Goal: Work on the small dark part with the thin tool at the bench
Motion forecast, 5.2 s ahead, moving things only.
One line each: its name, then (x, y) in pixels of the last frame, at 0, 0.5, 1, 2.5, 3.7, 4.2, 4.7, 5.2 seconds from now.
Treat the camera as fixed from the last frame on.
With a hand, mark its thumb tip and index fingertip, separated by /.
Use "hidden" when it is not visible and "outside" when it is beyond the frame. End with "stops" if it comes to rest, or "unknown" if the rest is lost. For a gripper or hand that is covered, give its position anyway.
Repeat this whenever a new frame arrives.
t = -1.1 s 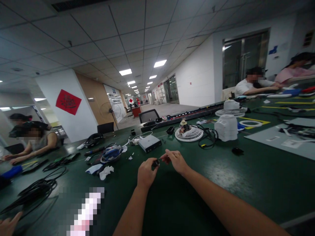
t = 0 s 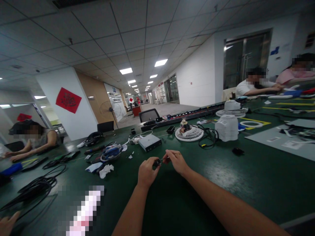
right hand: (165, 149)/(163, 159) (165, 150)/(164, 160) (164, 151)/(163, 160) (164, 154)/(164, 162) (165, 153)/(164, 162) (162, 155)/(163, 163) (163, 158)/(164, 160) (163, 166)/(164, 164)

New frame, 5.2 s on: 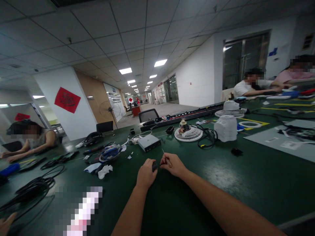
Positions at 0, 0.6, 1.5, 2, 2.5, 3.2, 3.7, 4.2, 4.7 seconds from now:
left hand: (156, 168)/(156, 161) (160, 168)/(160, 159) (158, 169)/(162, 164) (158, 168)/(160, 161) (157, 166)/(156, 161) (159, 168)/(157, 164) stops
right hand: (162, 167)/(164, 164) (162, 162)/(167, 161) (162, 167)/(166, 162) (160, 157)/(160, 158) (167, 148)/(161, 161) (166, 155)/(162, 162) stops

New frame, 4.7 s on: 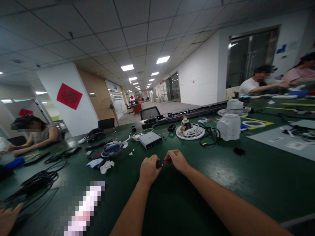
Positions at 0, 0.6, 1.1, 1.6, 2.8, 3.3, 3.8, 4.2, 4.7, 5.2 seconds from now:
thin red-handled screwdriver: (168, 158) (168, 158) (168, 158) (168, 157) (168, 157) (168, 159) (169, 158) (169, 159) (168, 153) (166, 151)
left hand: (159, 166)/(158, 162) (160, 166)/(158, 162) (159, 166)/(158, 162) (158, 167)/(160, 162) (159, 167)/(160, 160) (162, 166)/(163, 161) (163, 169)/(164, 162) (160, 168)/(164, 164) (159, 161)/(158, 157) (158, 161)/(155, 157)
right hand: (168, 153)/(165, 160) (167, 153)/(165, 160) (168, 152)/(166, 159) (167, 152)/(165, 160) (167, 163)/(167, 160) (166, 162)/(162, 163) (166, 162)/(165, 161) (167, 164)/(167, 163) (164, 154)/(164, 156) (169, 145)/(165, 149)

